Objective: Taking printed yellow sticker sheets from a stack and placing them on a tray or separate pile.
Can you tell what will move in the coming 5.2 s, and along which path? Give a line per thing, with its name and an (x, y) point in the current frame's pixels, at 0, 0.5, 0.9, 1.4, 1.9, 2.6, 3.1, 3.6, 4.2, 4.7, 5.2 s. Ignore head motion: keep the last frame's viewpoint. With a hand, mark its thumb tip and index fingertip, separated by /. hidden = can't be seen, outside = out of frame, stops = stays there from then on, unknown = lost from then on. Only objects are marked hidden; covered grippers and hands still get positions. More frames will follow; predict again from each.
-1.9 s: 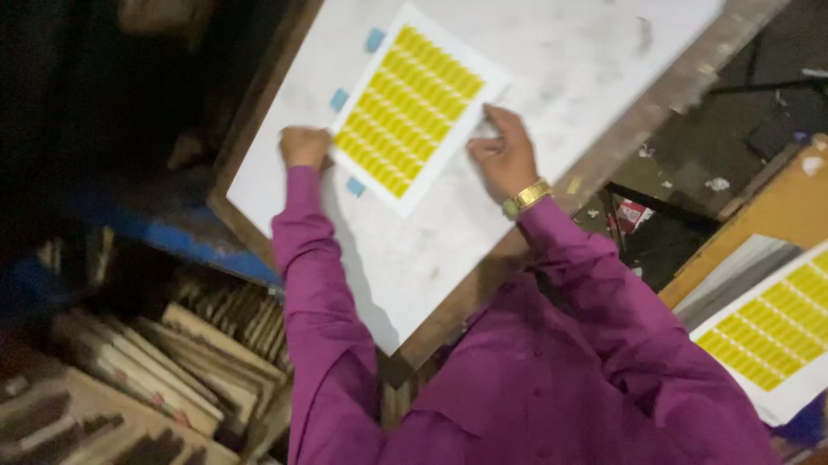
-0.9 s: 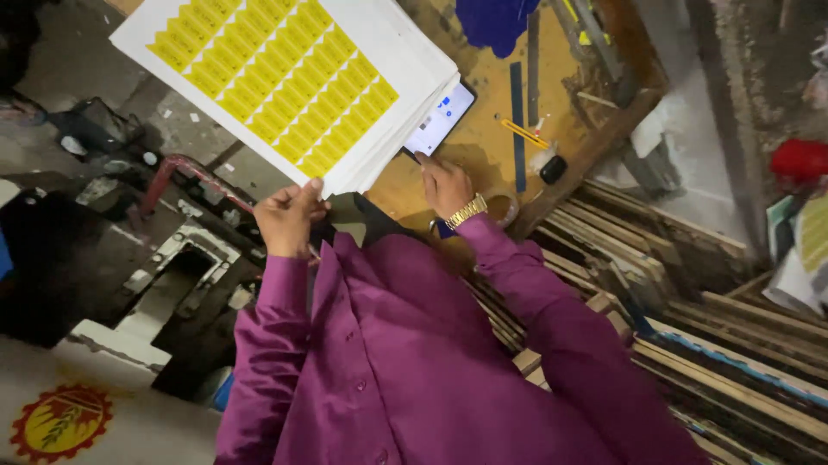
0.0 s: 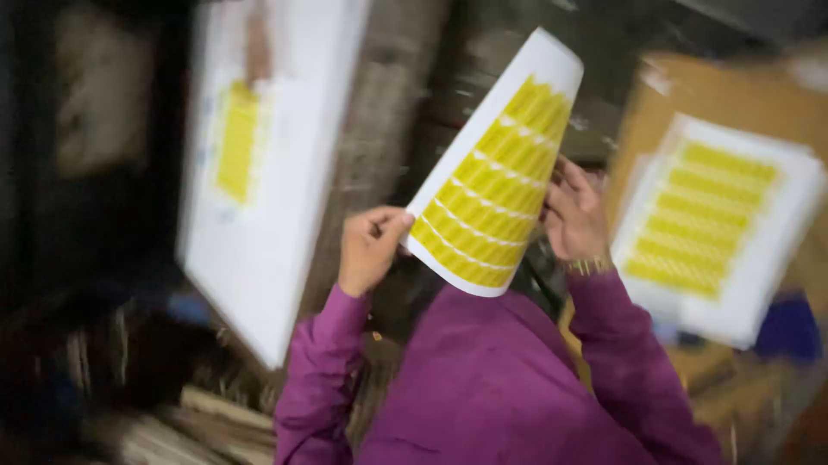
yellow sticker sheet: (498, 181) (233, 162) (131, 110) (131, 110) (131, 110) (131, 110) (170, 194) (63, 45) outside hidden hidden
yellow sticker sheet: (705, 220) (705, 220) (705, 220) (705, 220) (690, 186) (299, 179) (279, 133) (639, 68) (519, 210) (430, 220) (227, 156)
left hand: (408, 219)/(417, 223) (201, 198)/(199, 202) (158, 185)/(162, 185) (572, 268)/(566, 263) (610, 238)/(609, 241) (236, 227)/(241, 227) (259, 248)/(192, 225) (72, 142)/(62, 127) (434, 255)/(428, 172) (370, 246)/(384, 244) (194, 195)/(193, 196)
right hand: (547, 185)/(547, 153) (303, 175)/(305, 142) (495, 178)/(499, 145) (611, 235)/(672, 205) (653, 247)/(710, 218) (369, 186)/(366, 157) (321, 150)/(324, 110) (722, 185)/(711, 182) (607, 239)/(625, 241) (450, 201)/(434, 187) (276, 161)/(276, 125)

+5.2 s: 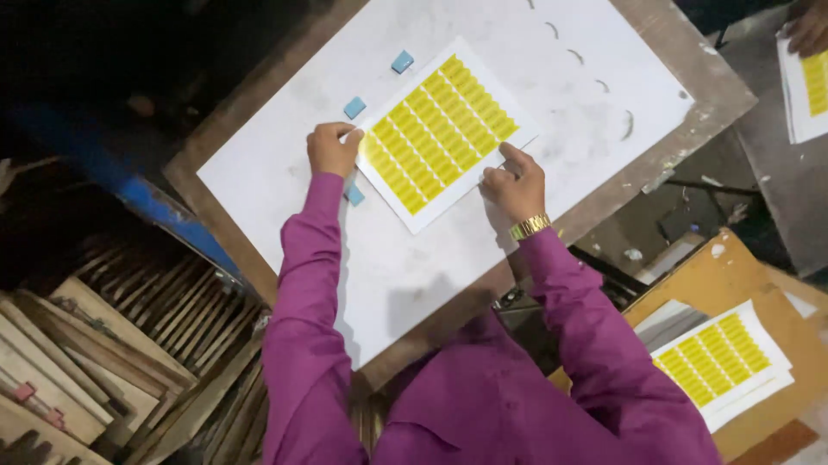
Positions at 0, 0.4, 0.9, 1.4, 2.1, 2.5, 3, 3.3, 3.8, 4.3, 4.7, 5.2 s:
yellow sticker sheet: (437, 134) (417, 96) (417, 96) (417, 96) (417, 96) (417, 96) hidden hidden hidden hidden hidden hidden
yellow sticker sheet: (712, 362) (712, 362) (712, 362) (691, 356) (597, 301) (429, 151) (354, 73) (354, 73) (354, 73) (354, 73) (354, 73) hidden
yellow sticker sheet: hidden hidden hidden hidden (692, 381) (692, 381) (692, 381) (692, 381) (692, 381) (692, 381) (692, 381) (701, 367)
left hand: (359, 135)/(354, 135) (303, 132)/(297, 123) (752, 443)/(730, 452) (634, 382)/(623, 380) (564, 289)/(561, 293) (355, 142)/(352, 141) (309, 86)/(315, 78) (521, 235)/(514, 232) (628, 393)/(629, 381) (630, 355)/(630, 352) (583, 344)/(575, 348) (617, 365)/(614, 370)
right hand: (490, 173)/(505, 145) (498, 202)/(509, 168) (562, 361)/(570, 343) (667, 447)/(679, 442) (635, 314)/(632, 294) (474, 205)/(493, 178) (591, 271)/(610, 246) (648, 360)/(695, 368) (653, 387)/(657, 381) (665, 399)/(695, 392) (610, 354)/(665, 352) (648, 379)/(650, 381)

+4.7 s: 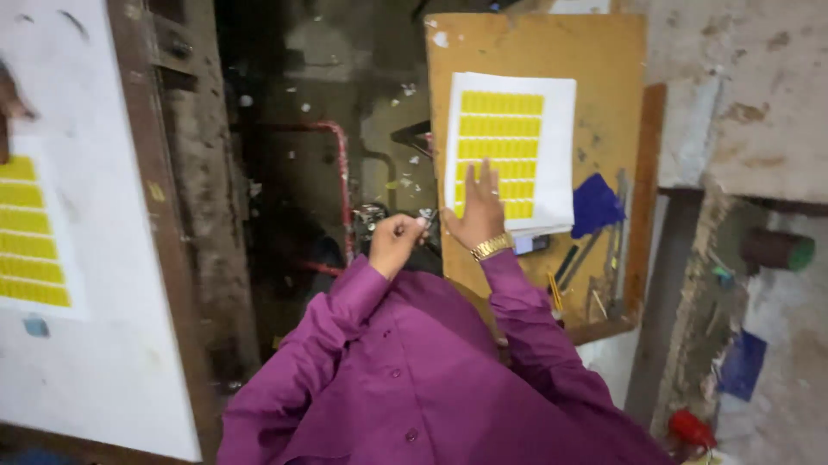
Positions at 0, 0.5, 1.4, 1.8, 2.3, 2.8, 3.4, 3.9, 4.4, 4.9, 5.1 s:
yellow sticker sheet: (499, 152) (518, 144) (507, 169) (495, 175) (215, 226) outside hidden hidden hidden outside outside
yellow sticker sheet: hidden hidden (525, 159) (525, 159) (525, 159) (525, 159) (525, 159) (525, 159) (495, 156) (242, 225) (100, 255)
left hand: (423, 225)/(422, 234) (456, 215)/(464, 217) (412, 218)/(410, 221) (461, 228)/(470, 224) (219, 288)/(233, 282) (40, 319)/(45, 321) outside/(272, 412) (472, 225)/(470, 226) (475, 212)/(479, 211) (139, 308)/(145, 303) (38, 335)/(39, 336)
right hand: (446, 211)/(476, 166) (483, 202)/(486, 201) (527, 215)/(541, 193) (485, 209)/(483, 187) (337, 221)/(328, 190) (172, 305)/(159, 270) (422, 186)/(437, 147) (495, 191)/(511, 151) (551, 190)/(568, 163) (279, 216)/(268, 183) (144, 265)/(127, 222)

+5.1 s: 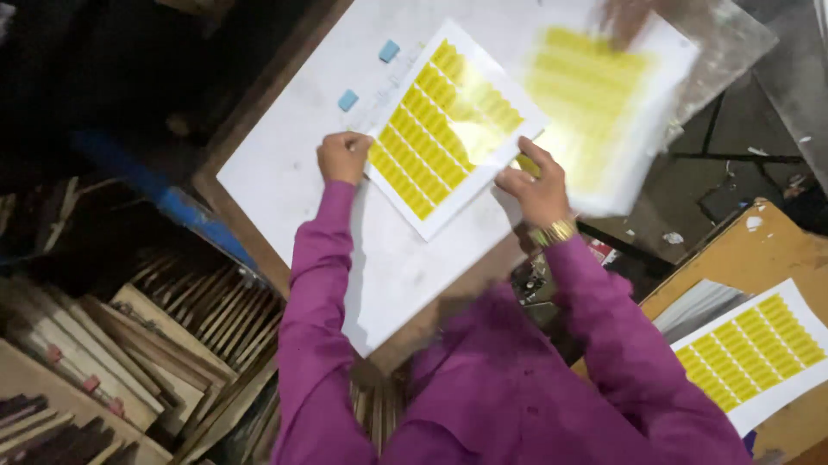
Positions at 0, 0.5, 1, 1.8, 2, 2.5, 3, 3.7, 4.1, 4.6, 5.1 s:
yellow sticker sheet: (442, 129) (396, 123) (396, 123) (396, 123) (396, 123) (396, 123) hidden hidden hidden hidden hidden
yellow sticker sheet: (750, 351) (750, 351) (750, 351) (817, 397) (744, 364) (437, 150) (422, 69) (422, 69) (422, 69) (422, 69) hidden
yellow sticker sheet: hidden hidden hidden (749, 369) (749, 369) (749, 369) (749, 369) (749, 369) (723, 318) (575, 271) (402, 124)
left hand: (368, 139)/(363, 138) (311, 120)/(311, 114) (625, 322)/(625, 317) (696, 381)/(692, 379) (648, 336)/(645, 337) (363, 147)/(360, 147) (332, 107)/(330, 95) (679, 357)/(671, 356) (680, 344)/(676, 347) (533, 252)/(535, 252) (314, 120)/(312, 124)
right hand: (503, 176)/(520, 140) (569, 229)/(586, 197) (678, 357)/(753, 362) (765, 415)/(801, 411) (705, 338)/(688, 313) (475, 206)/(504, 168) (558, 230)/(581, 191) (690, 353)/(747, 346) (734, 385)/(780, 381) (623, 275)/(625, 251) (432, 169)/(450, 140)

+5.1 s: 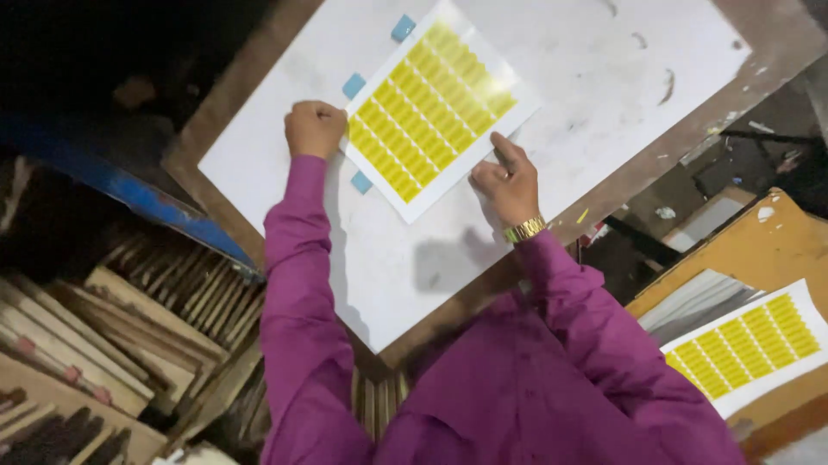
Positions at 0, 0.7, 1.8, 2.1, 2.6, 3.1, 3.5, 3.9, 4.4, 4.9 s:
yellow sticker sheet: (433, 111) (733, 204) (672, 250) (572, 166) (446, 103) hidden hidden hidden hidden (752, 94)
yellow sticker sheet: (743, 346) (743, 346) (743, 346) (743, 346) (743, 346) (743, 346) (743, 346) (743, 346) (711, 350) (436, 128)
left hand: (338, 111)/(335, 115) (347, 74)/(345, 8) (605, 251)/(602, 227) (474, 169)/(477, 168) (358, 106)/(355, 113) (466, 206)/(462, 201) (658, 386)/(659, 379) (642, 362)/(646, 350) (691, 378)/(675, 382) (354, 128)/(351, 127)
right hand: (478, 170)/(495, 136) (789, 303)/(827, 289) (753, 315)/(780, 306) (654, 233)/(672, 209) (503, 161)/(515, 129) (717, 327)/(779, 328) (696, 378)/(742, 370) (697, 377)/(744, 373) (716, 376)/(750, 365) (489, 175)/(506, 140)

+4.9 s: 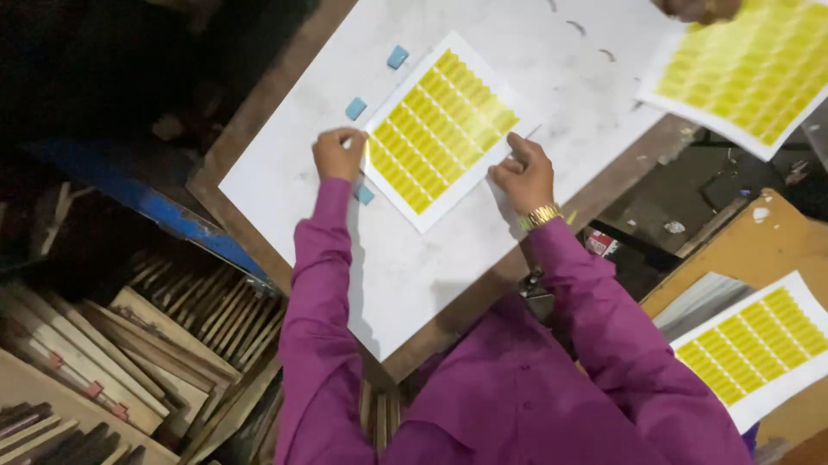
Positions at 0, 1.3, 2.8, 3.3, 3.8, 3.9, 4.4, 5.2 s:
yellow sticker sheet: (440, 132) hidden (416, 114) outside outside outside hidden hidden
yellow sticker sheet: (750, 346) (750, 346) (600, 67) (775, 218) (680, 255) (670, 240) (574, 245) (395, 117)
left hand: (362, 136)/(360, 136) (719, 367)/(721, 357) (431, 215)/(373, 151) outside (627, 267)/(623, 234) (615, 258)/(605, 250) (523, 243)/(510, 237) (312, 132)/(306, 127)
right hand: (494, 171)/(509, 137) (750, 353)/(800, 339) (628, 160)/(676, 110) (818, 308)/outside (787, 304)/(821, 299) (764, 291)/(794, 286) (614, 238)/(610, 213) (501, 181)/(507, 146)

